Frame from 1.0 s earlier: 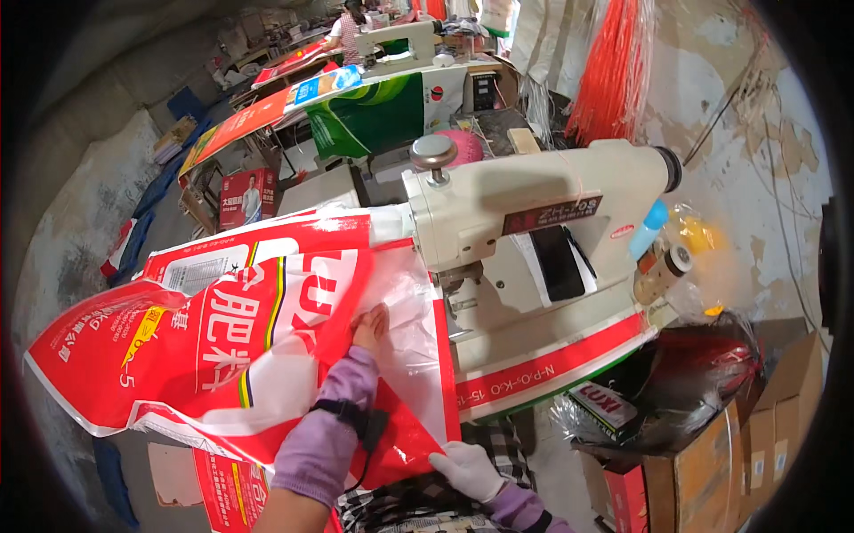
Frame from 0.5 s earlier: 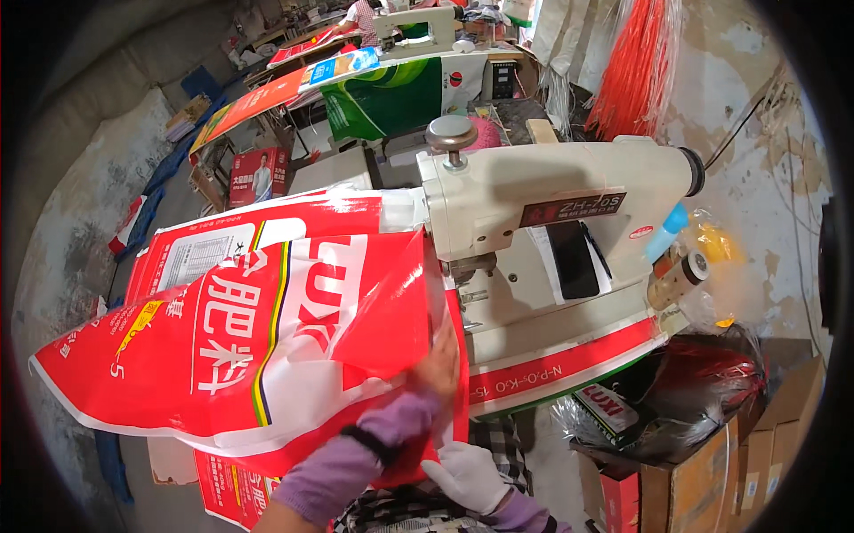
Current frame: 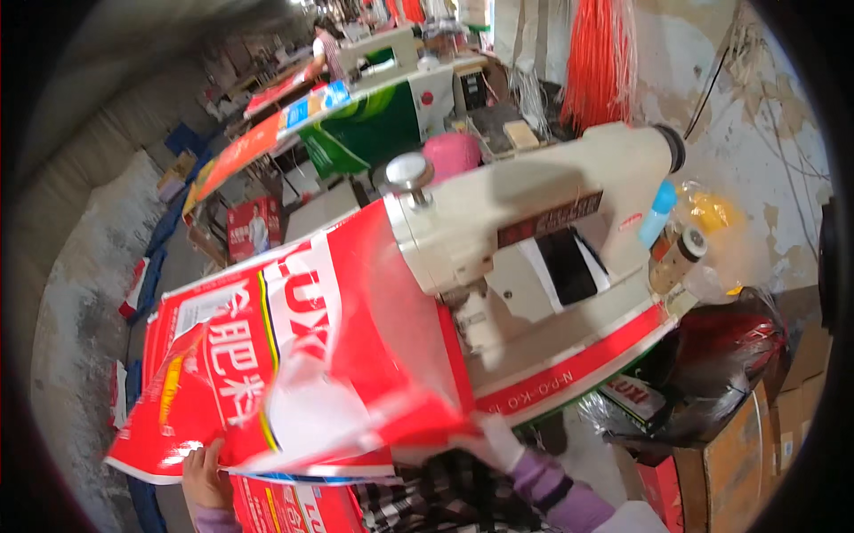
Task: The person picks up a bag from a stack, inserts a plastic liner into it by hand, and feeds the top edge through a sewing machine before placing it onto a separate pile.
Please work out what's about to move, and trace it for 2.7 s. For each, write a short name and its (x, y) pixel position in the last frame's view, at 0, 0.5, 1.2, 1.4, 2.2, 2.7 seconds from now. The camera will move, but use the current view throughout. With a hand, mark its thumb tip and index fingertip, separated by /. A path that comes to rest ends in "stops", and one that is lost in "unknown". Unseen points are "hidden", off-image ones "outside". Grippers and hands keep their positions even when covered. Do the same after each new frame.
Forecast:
red and white LUXI fertilizer bag: (280, 366) (219, 396) (151, 518) outside (202, 519) (202, 519)
left hand: (231, 472)/(224, 448) (206, 465)/(206, 455) outside outside outside (425, 431)/(414, 418)
right hand: (451, 446)/(454, 432) (335, 500)/(341, 482) outside (346, 505)/(348, 504) outside outside

